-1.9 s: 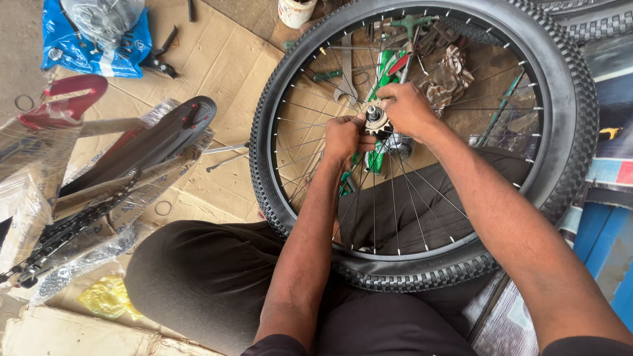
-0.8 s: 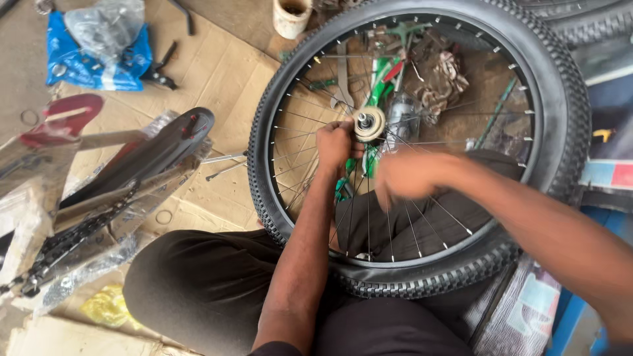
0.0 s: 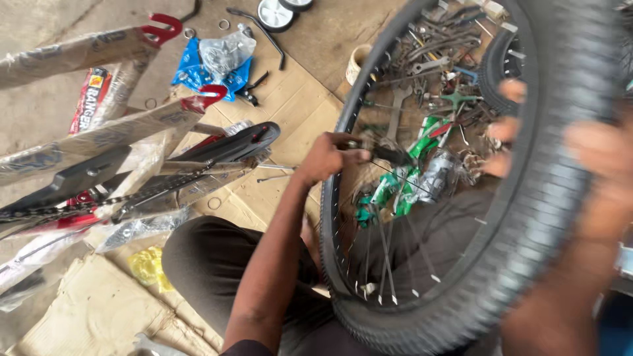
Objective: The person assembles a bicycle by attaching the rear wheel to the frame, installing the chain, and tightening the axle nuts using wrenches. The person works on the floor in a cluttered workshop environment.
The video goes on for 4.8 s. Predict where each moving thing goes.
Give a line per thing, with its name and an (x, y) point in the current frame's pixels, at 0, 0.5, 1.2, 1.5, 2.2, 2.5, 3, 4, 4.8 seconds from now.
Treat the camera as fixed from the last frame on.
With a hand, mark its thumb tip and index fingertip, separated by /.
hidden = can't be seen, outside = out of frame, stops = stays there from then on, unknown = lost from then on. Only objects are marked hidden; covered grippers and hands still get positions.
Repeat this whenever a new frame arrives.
bicycle rear wheel with knobby tire and sprocket: (435, 163) (408, 157) (406, 158) (397, 160) (392, 150) (404, 148) (386, 151) (396, 150) (391, 151)
left hand: (365, 154)/(356, 142) (314, 131)/(322, 108) (328, 108)/(335, 110) (340, 127)/(337, 131) (337, 118)/(333, 135) (331, 135)/(310, 123) (293, 144)/(319, 140) (308, 125)/(324, 131) (330, 131)/(333, 152)
right hand: (580, 124)/(549, 68) (488, 105)/(467, 40) (478, 105)/(458, 40) (461, 122)/(443, 49) (445, 121)/(429, 52) (483, 123)/(461, 43) (424, 126)/(408, 65) (455, 126)/(428, 59) (436, 125)/(415, 64)

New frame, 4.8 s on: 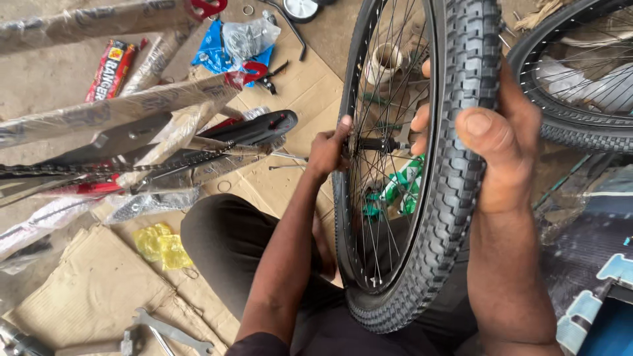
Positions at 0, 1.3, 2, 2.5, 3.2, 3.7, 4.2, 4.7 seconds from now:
bicycle rear wheel with knobby tire and sprocket: (405, 148) (394, 152) (354, 146) (355, 145) (348, 145) (361, 149) (360, 147) (354, 146)
left hand: (343, 125)/(343, 146) (335, 149)/(319, 131) (319, 130)/(316, 144) (320, 130)/(318, 143) (306, 134)/(313, 135) (314, 143)/(302, 144) (320, 126)/(303, 132) (315, 122)/(310, 133)
right hand: (467, 117)/(446, 60) (453, 106)/(431, 47) (401, 140)/(388, 129) (399, 134)/(394, 132) (378, 135)/(377, 144) (387, 138)/(380, 144) (387, 141)/(380, 148) (382, 146)/(382, 154)

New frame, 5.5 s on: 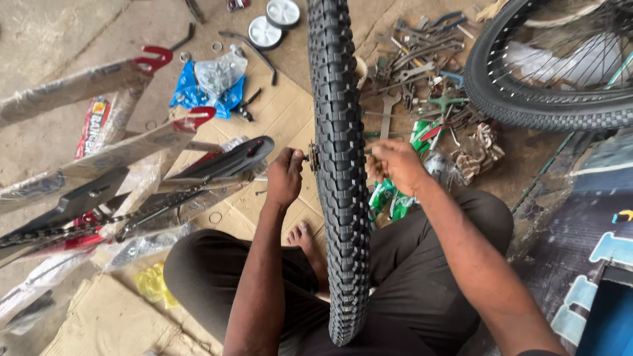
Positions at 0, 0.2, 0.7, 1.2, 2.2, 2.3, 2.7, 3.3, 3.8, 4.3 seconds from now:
bicycle rear wheel with knobby tire and sprocket: (340, 156) (339, 157) (339, 159) (344, 161) (339, 159) (343, 160) (360, 154) (371, 151) stops
left hand: (298, 150)/(300, 160) (298, 154)/(297, 156) (296, 156)/(296, 156) (294, 150)/(297, 169) (289, 151)/(292, 177) (296, 154)/(297, 164) (296, 145)/(297, 167) (298, 132)/(296, 152) (307, 141)/(309, 151) (294, 136)/(304, 152)
right hand: (377, 151)/(368, 148) (374, 147)/(365, 150) (375, 146)/(365, 149) (377, 155)/(382, 154) (368, 162)/(373, 156) (370, 157)/(372, 155) (374, 155)/(384, 145) (375, 156)/(374, 148) (375, 156)/(371, 147) (378, 150)/(374, 140)

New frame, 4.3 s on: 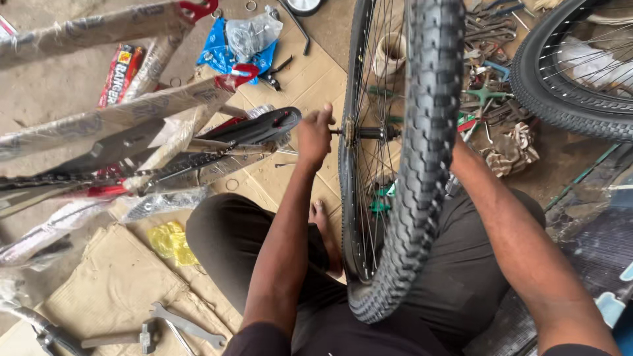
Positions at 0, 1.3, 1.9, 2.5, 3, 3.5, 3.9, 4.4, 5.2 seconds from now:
bicycle rear wheel with knobby tire and sprocket: (394, 138) (361, 136) (346, 137) (383, 133) (408, 149) (375, 102) (349, 68) (322, 68) (281, 105)
small white plastic cup: (389, 54) (389, 54) (389, 54) (389, 54) (389, 54) (389, 54) (389, 54) (389, 54) (395, 33)
left hand: (322, 112)/(328, 130) (310, 117)/(320, 127) (325, 140)/(328, 133) (233, 113)/(258, 100) (555, 152)/(573, 117) (449, 86)/(425, 53) (418, 112)/(378, 49) (309, 168)/(269, 88) (221, 214)/(218, 181)
right hand: (407, 138)/(403, 127) (403, 121)/(399, 140) (389, 134)/(387, 139) (435, 108)/(430, 105) (529, 134)/(507, 103) (395, 123)/(388, 130) (378, 148)/(375, 151) (404, 121)/(404, 119) (383, 73)/(381, 68)

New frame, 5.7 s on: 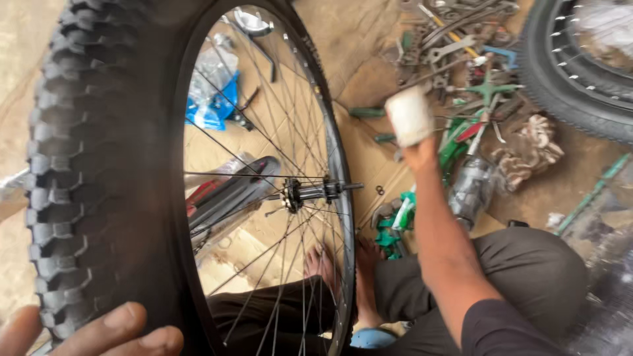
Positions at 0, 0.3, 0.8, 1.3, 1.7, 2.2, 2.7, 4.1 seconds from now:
bicycle rear wheel with knobby tire and sprocket: (242, 188) (250, 197) (256, 193) (261, 220) (245, 300) outside outside (392, 195)
small white plastic cup: (409, 116) (399, 116) (415, 85) (433, 103) stops
left hand: (181, 354)/(184, 326) outside/(190, 331) outside/(236, 324) outside/(256, 334) outside outside outside (331, 158)/(321, 162)
right hand: (420, 112)/(408, 101) (414, 108)/(404, 100) (422, 82)/(424, 81) (373, 137)/(380, 136) (375, 159)/(374, 151) (384, 165)/(389, 162) (401, 125)/(407, 126) (408, 254)/(452, 220)

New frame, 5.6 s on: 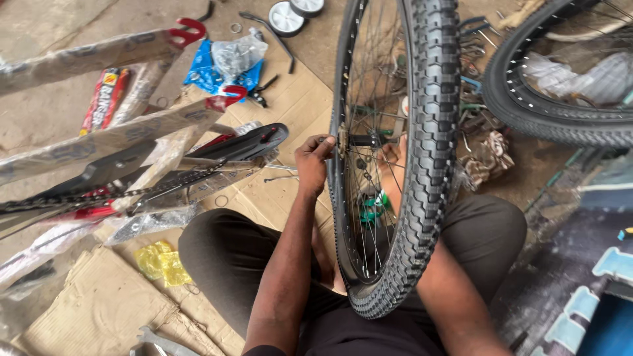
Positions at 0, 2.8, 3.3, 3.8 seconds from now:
bicycle rear wheel with knobby tire and sprocket: (388, 146) outside outside outside
right hand: (403, 134)/(393, 139) outside outside outside

